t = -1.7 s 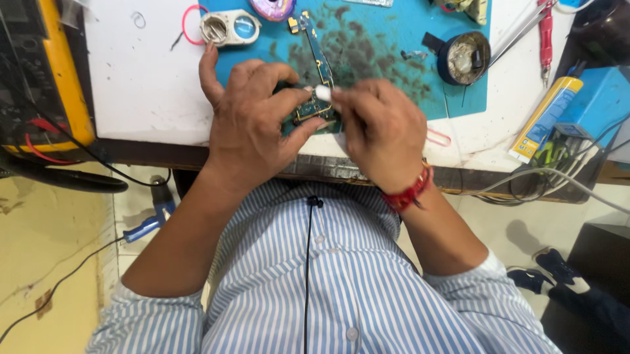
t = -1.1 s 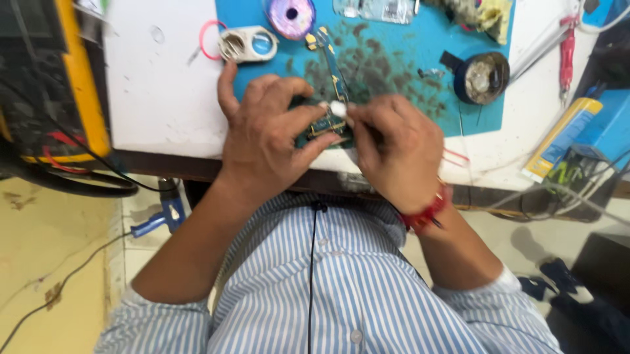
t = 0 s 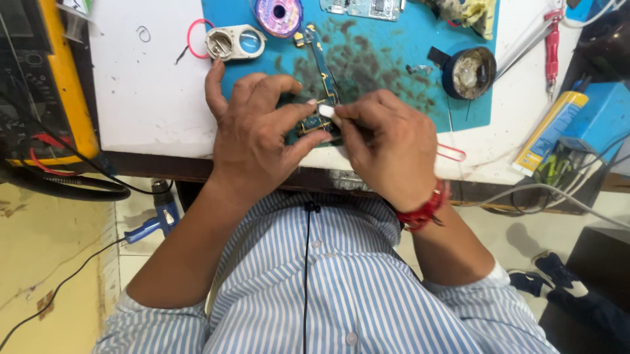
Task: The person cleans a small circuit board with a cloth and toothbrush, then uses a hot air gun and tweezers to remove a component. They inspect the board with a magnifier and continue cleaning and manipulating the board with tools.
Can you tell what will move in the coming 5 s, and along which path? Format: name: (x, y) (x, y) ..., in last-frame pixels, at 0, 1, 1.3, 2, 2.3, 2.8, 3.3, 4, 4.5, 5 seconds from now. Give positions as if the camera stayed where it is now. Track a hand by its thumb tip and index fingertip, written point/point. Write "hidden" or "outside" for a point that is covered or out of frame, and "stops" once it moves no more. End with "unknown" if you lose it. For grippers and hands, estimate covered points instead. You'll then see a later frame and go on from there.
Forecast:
red and white toothbrush: (394, 133) (495, 93) (532, 79) stops
small L-shaped circuit board: (316, 120) (342, 109) (331, 91) stops
yellow cloth: (471, 15) (471, 15) (494, 16) (334, 133) (329, 138) (331, 134) (331, 136) (337, 146) (342, 152) (345, 155)
long metal tweezers: (525, 45) (525, 45) (525, 45) (528, 30) (540, 36) (547, 106) (507, 128) (436, 158) (440, 157) (431, 161)
left hand: (328, 141)/(310, 108) (331, 126)/(332, 105) (340, 133)/(336, 98) (299, 132)/(317, 117) (295, 128)/(315, 121) (296, 125)/(318, 119) (295, 125)/(317, 120) (307, 143)/(324, 131) (316, 151)/(328, 141) (327, 147)/(333, 134)
right hand: (334, 115)/(337, 107) (476, 44)/(485, 34) (449, 79)/(475, 47) (504, 48)/(517, 62) (549, 76)/(553, 69) (553, 110)/(559, 108) (450, 118)/(447, 105) (393, 163)/(401, 141) (392, 166)/(398, 146) (382, 173)/(383, 158)

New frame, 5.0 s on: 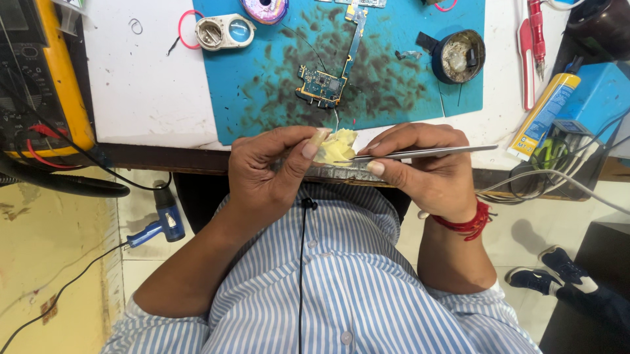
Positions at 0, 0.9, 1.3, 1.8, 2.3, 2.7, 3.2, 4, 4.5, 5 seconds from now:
yellow cloth: (336, 148) (319, 184) (313, 180) (315, 157) (319, 184) (327, 176) (365, 197) (385, 102) stops
long metal tweezers: (423, 152) (398, 185) (382, 200) (326, 168) hidden hidden hidden (416, 107) (414, 105) (411, 104)
left hand: (318, 141)/(325, 128) (322, 169)/(331, 158) (314, 168)/(324, 152) (311, 155)/(321, 128) (311, 194)/(318, 162) (310, 217)/(316, 180) (341, 261)/(337, 225) (324, 118)/(318, 94) stops
right hand: (375, 167)/(376, 152) (362, 184)/(368, 167) (349, 203)/(353, 173) (326, 183)/(314, 177) (335, 191)/(316, 173) (329, 193)/(320, 167) (341, 192)/(335, 168) (364, 105)/(360, 91) (362, 100)/(359, 87) (358, 99)/(357, 87)

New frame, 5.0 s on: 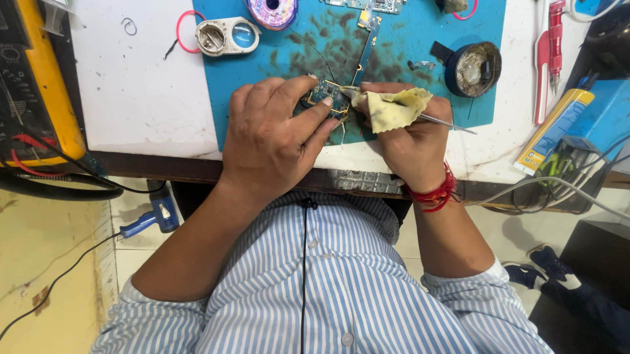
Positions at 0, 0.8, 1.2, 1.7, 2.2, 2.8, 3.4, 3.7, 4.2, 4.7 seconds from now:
yellow cloth: (395, 109) (396, 108) (395, 108) (390, 112) (388, 114) (395, 110) (397, 110) (394, 111) (391, 111) (429, 104)
long metal tweezers: (423, 117) (423, 118) (420, 119) (417, 122) (416, 122) (420, 120) (422, 120) (420, 121) (417, 121) (453, 119)
right hand: (368, 108)/(367, 95) (370, 104)/(369, 92) (368, 104)/(369, 90) (368, 104)/(367, 92) (364, 112)/(364, 98) (369, 107)/(367, 98) (367, 101)/(367, 95) (368, 101)/(368, 92) (372, 104)/(371, 92) (396, 94)/(399, 90)

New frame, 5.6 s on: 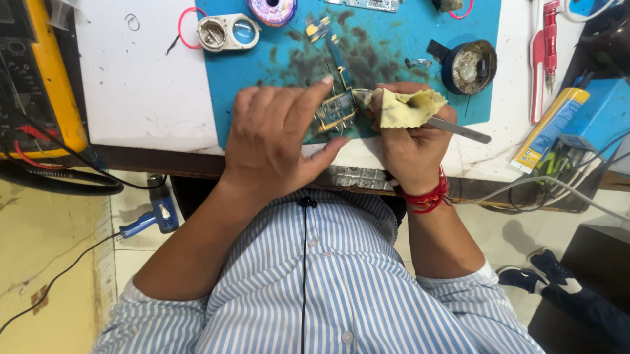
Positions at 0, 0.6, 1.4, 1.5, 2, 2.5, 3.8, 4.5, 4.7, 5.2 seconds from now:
small L-shaped circuit board: (335, 108) (332, 109) (333, 111) (334, 111) (333, 110) (334, 110) (337, 97) (335, 95) (341, 100) (344, 97)
yellow cloth: (407, 108) (393, 111) (386, 110) (389, 108) (389, 108) (393, 108) (362, 93) (379, 91) (369, 98) (372, 99)
long metal tweezers: (433, 122) (417, 122) (411, 118) (413, 118) (413, 119) (417, 119) (368, 124) (383, 126) (381, 134) (384, 133)
white folding magnifier: (228, 32) (228, 32) (228, 32) (228, 32) (228, 32) (228, 32) (217, 62) (301, 90) (319, 92) (322, 96)
left hand: (340, 140)/(323, 81) (344, 137)/(324, 85) (346, 138)/(324, 86) (347, 137)/(324, 86) (344, 136)/(324, 85) (346, 137)/(323, 86) (219, 95)/(197, 58) (309, 107)/(290, 66) (321, 109)/(313, 70) (328, 111)/(317, 70)
right hand: (379, 99)/(380, 90) (364, 107)/(368, 98) (363, 106)/(364, 96) (361, 106)/(364, 96) (363, 101)/(368, 94) (362, 104)/(368, 102) (322, 117)/(353, 75) (355, 97)/(366, 68) (360, 113)/(364, 87) (365, 117)/(366, 86)

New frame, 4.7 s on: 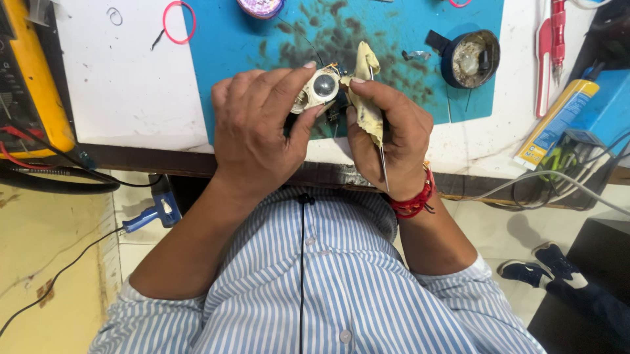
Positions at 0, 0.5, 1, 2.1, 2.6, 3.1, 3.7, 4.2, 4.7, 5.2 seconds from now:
small L-shaped circuit board: (338, 98) (341, 95) (343, 96) (343, 71) (342, 71) (340, 72) stops
left hand: (318, 108)/(309, 67) (325, 110)/(312, 68) (329, 110)/(316, 67) (332, 113)/(315, 69) (330, 112)/(313, 70) (331, 115)/(314, 74) (331, 116)/(315, 73) (333, 118)/(316, 71) (335, 117)/(319, 72) (334, 118)/(320, 74)

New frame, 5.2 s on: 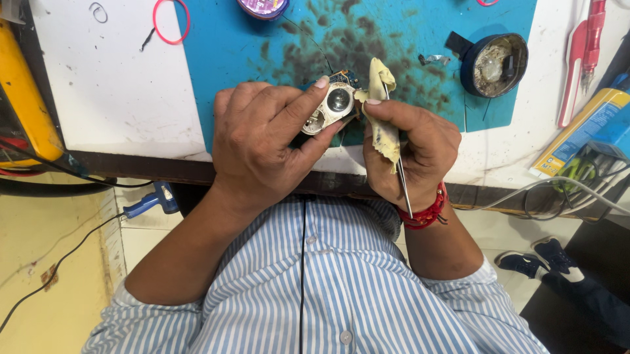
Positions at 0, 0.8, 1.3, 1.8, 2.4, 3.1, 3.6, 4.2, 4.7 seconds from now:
small L-shaped circuit board: (345, 79) (349, 82) (350, 82) (351, 86) (336, 114) (347, 115) (347, 115) (349, 111) (343, 110)
yellow cloth: (381, 114) (379, 114) (377, 115) (374, 115) (372, 128) (329, 129) (104, 16) stops
long metal tweezers: (398, 152) (395, 153) (394, 153) (390, 150) (407, 174) (435, 132) (548, 125) (548, 126) (555, 115)
white folding magnifier: (328, 108) (325, 110) (324, 111) (321, 106) (172, 38) (171, 33) stops
left hand: (339, 128)/(325, 81) (336, 127)/(322, 84) (334, 126)/(320, 88) (331, 122)/(316, 79) (208, 69)/(153, 10) (284, 125)/(286, 116) (273, 107)/(250, 68) (325, 129)/(309, 104) (326, 128)/(311, 103)
right hand: (373, 122)/(375, 106) (369, 123)/(370, 106) (366, 129)/(368, 104) (364, 121)/(364, 99) (363, 131)/(362, 98) (525, 143)/(410, 107) (533, 109)/(553, 91) (530, 100)/(544, 87) (542, 94)/(555, 78)

